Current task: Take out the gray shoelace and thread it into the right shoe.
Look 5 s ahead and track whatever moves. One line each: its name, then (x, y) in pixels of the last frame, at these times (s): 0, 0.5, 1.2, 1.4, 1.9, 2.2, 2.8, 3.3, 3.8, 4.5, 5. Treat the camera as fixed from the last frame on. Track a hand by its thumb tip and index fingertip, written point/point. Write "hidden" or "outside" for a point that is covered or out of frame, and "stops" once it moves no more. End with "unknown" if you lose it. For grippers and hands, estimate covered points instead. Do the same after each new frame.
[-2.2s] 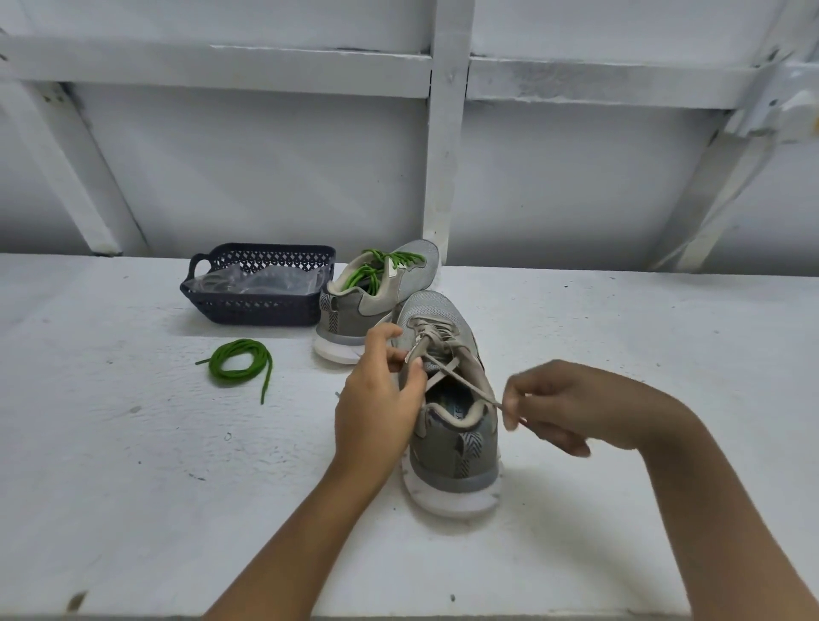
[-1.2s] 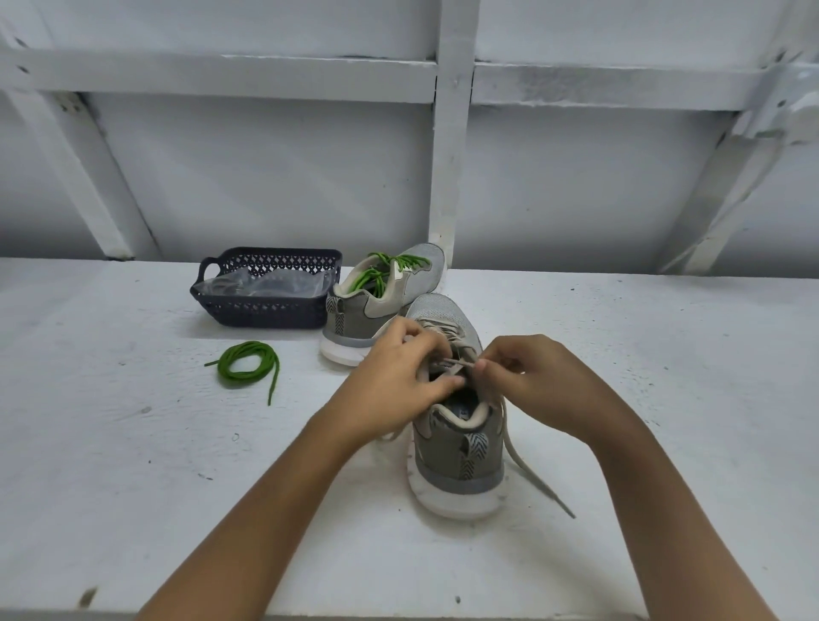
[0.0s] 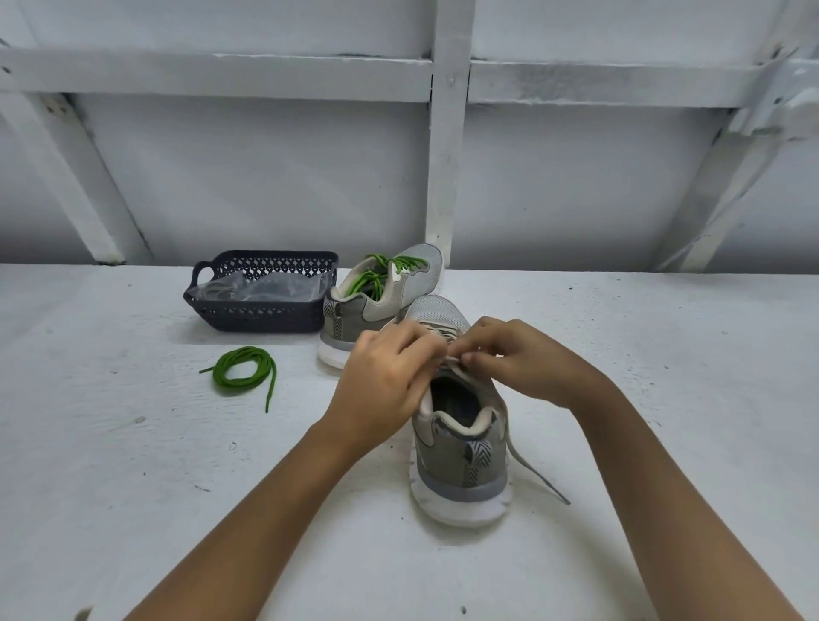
left hand: (434, 352)/(442, 349) (437, 355)/(443, 353) (437, 355)/(440, 351) (437, 353)/(439, 350) (418, 368)/(419, 368) (405, 324)/(393, 359) (439, 333)/(467, 314) (457, 344)/(462, 314) (459, 343)/(466, 318) (440, 343)/(462, 370) (379, 338)/(386, 351)
right hand: (455, 356)/(440, 357) (449, 363)/(461, 356) (499, 334)/(472, 295) (452, 348)/(437, 340) (481, 343)/(480, 351) (488, 316)/(487, 355) (484, 330)/(460, 311) (459, 340)/(454, 343) (469, 319)/(467, 342) (447, 365)/(451, 368) (499, 370)/(503, 375)

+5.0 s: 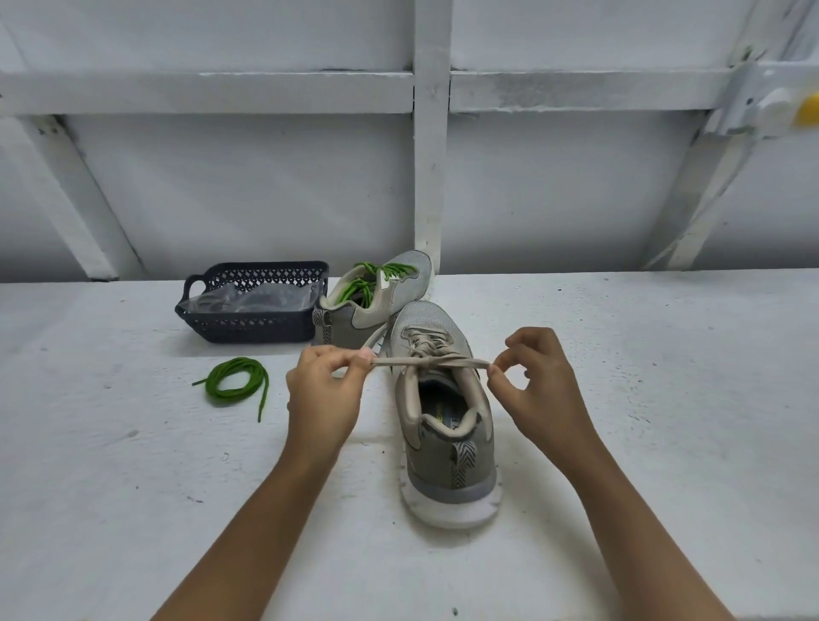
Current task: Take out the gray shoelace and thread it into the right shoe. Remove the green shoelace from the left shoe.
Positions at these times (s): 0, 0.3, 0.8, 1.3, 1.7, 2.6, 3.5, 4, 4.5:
gray sneaker with gray lace: (443, 416) (443, 416) (443, 416) (443, 416) (444, 415) (474, 325) (428, 294) stops
gray shoelace: (435, 356) (434, 358) (434, 355) (434, 359) (433, 357) (469, 280) (445, 270) stops
gray sneaker with green lace: (365, 309) (365, 309) (365, 309) (365, 309) (365, 309) (365, 309) (365, 309) (358, 317) (363, 376)
green shoelace: (367, 280) (367, 280) (367, 280) (367, 280) (367, 280) (367, 280) (367, 280) (367, 280) (369, 329)
left hand: (367, 345)/(374, 357) (355, 351)/(362, 370) (422, 360)/(429, 350) (418, 367)/(420, 382) (425, 379)/(413, 334) (468, 280)/(463, 279) (358, 230)/(375, 225) (358, 274)/(365, 266) (353, 328)/(366, 324)
right hand: (486, 372)/(490, 377) (495, 373)/(499, 377) (461, 358)/(460, 355) (456, 368)/(456, 406) (449, 372)/(458, 341) (485, 293)/(471, 280) (430, 228)/(420, 217) (370, 300)/(392, 285) (382, 351)/(386, 321)

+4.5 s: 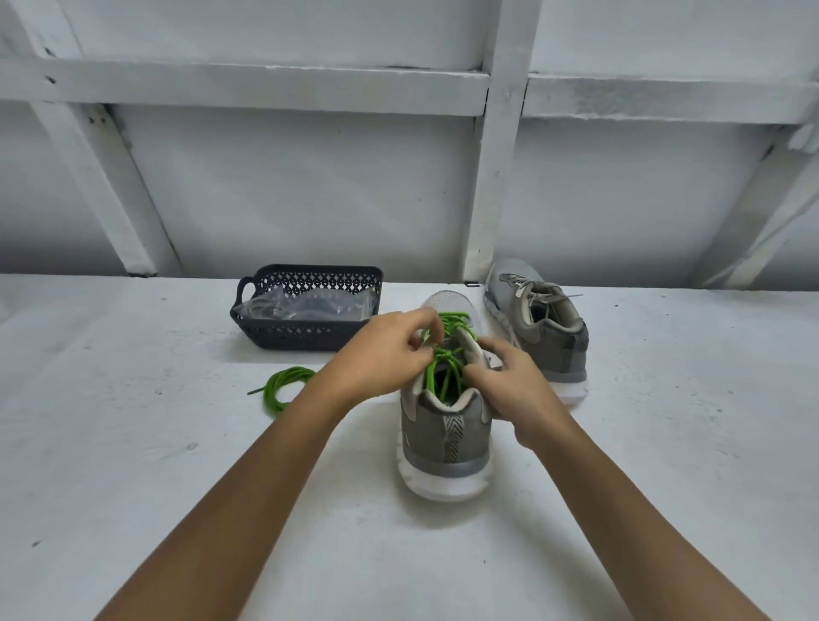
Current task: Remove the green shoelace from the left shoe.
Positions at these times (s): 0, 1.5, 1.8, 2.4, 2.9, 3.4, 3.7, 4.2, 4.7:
gray sneaker with green lace: (447, 399) (446, 426) stops
left hand: (431, 346)/(445, 343) (420, 356)/(428, 367) (395, 334)/(401, 332) (388, 335)/(397, 316) (355, 327)/(364, 337) (428, 371)/(425, 369) (400, 354)/(393, 358) (412, 367)/(423, 364) (415, 337)/(421, 336)
right hand: (460, 372)/(458, 338) (495, 331)/(485, 329) (507, 343)/(490, 338) (496, 358)/(489, 374) (562, 358)/(551, 368) (469, 376)/(463, 357) (493, 356)/(494, 369) (505, 373)/(501, 360) (456, 381)/(455, 371)

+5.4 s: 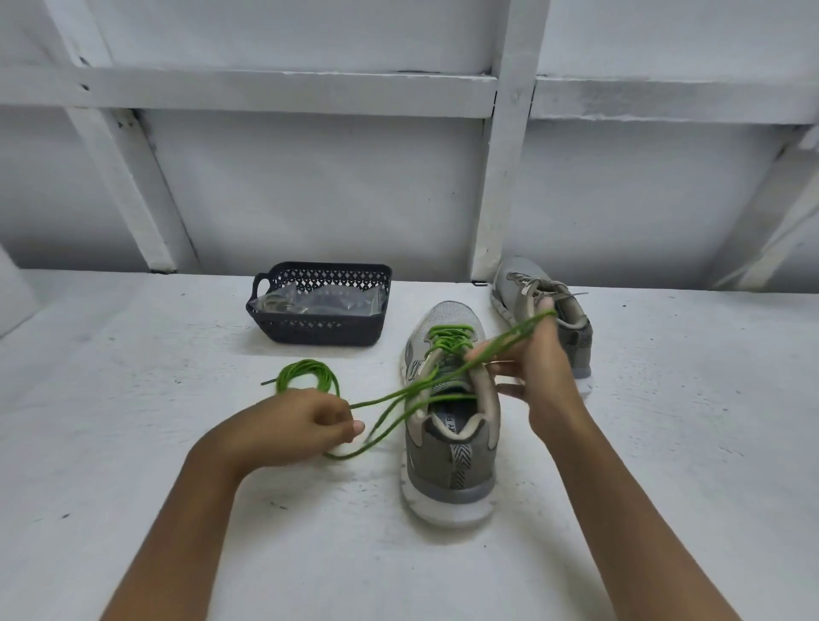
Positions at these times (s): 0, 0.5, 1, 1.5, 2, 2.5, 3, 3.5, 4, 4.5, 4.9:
coiled green shoelace: (306, 379) (306, 379) (306, 379) (288, 376) (297, 364) (279, 367) stops
left hand: (367, 425)/(349, 447) (432, 390)/(432, 389) (384, 427)/(395, 434) (352, 386)/(358, 365) (314, 372)/(324, 364) (345, 332)/(350, 321) (447, 394)/(428, 346) (437, 391)/(446, 360) (437, 389)/(443, 358) (437, 390)/(443, 358) (436, 391)/(448, 364)
right hand: (548, 297)/(477, 354) (532, 361)/(498, 387) (533, 379)/(544, 365) (518, 362)/(514, 366) (534, 376)/(535, 391) (508, 356)/(508, 374) (483, 333)/(484, 341) (484, 348)/(486, 360) (509, 335)/(506, 356) (535, 323)/(532, 334) (542, 320)/(534, 335)

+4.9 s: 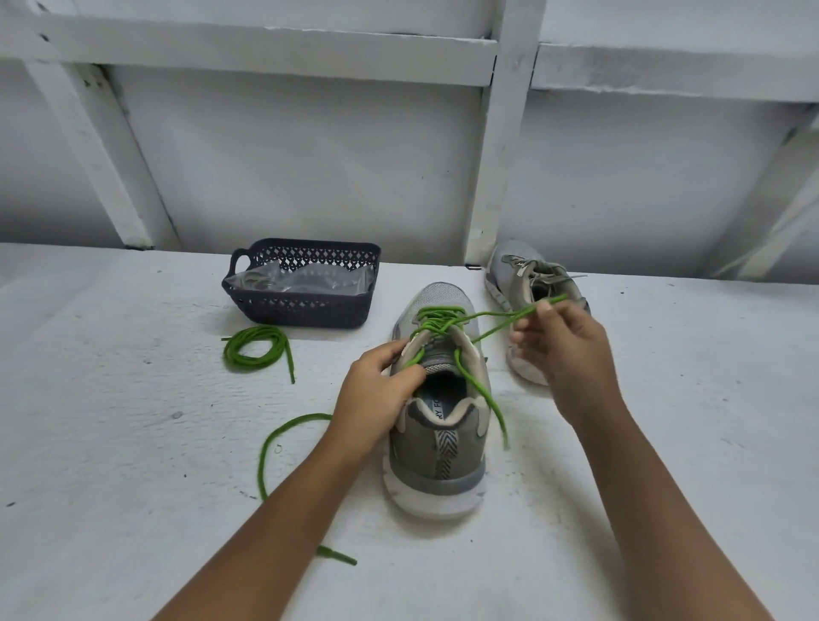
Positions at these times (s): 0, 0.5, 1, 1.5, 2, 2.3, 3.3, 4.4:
left hand: (422, 374)/(437, 345) (424, 374)/(436, 343) (423, 373)/(435, 339) (412, 335)/(423, 338) (413, 281)/(415, 291) (415, 322)/(422, 323) (321, 287)/(328, 286) (345, 297)/(350, 302)
right hand: (538, 301)/(530, 316) (542, 296)/(528, 312) (540, 299)/(524, 319) (458, 361)/(464, 339) (463, 362)/(466, 337) stops

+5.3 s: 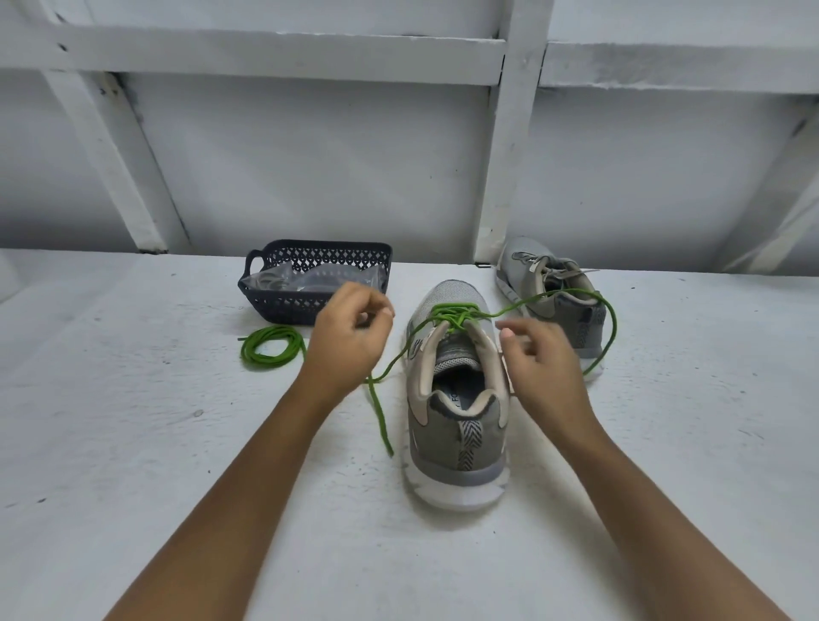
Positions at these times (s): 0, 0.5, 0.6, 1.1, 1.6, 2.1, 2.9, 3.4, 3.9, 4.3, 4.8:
left hand: (386, 311)/(395, 316) (424, 318)/(431, 330) (439, 335)/(444, 340) (456, 376)/(435, 308) (444, 367)/(444, 330) (440, 366)/(450, 337) (439, 364)/(449, 337) (439, 363)/(439, 325) (440, 363)/(442, 325) (440, 364)/(447, 328) (440, 366)/(452, 331)
right hand: (506, 327)/(492, 323) (484, 303)/(480, 306) (481, 321)/(482, 327) (478, 316)/(480, 328) (470, 316)/(473, 333) (481, 295)/(480, 314) (490, 292)/(480, 315) (521, 264)/(511, 296) (469, 318)/(478, 308) (521, 270)/(532, 273) (543, 264)/(559, 251)

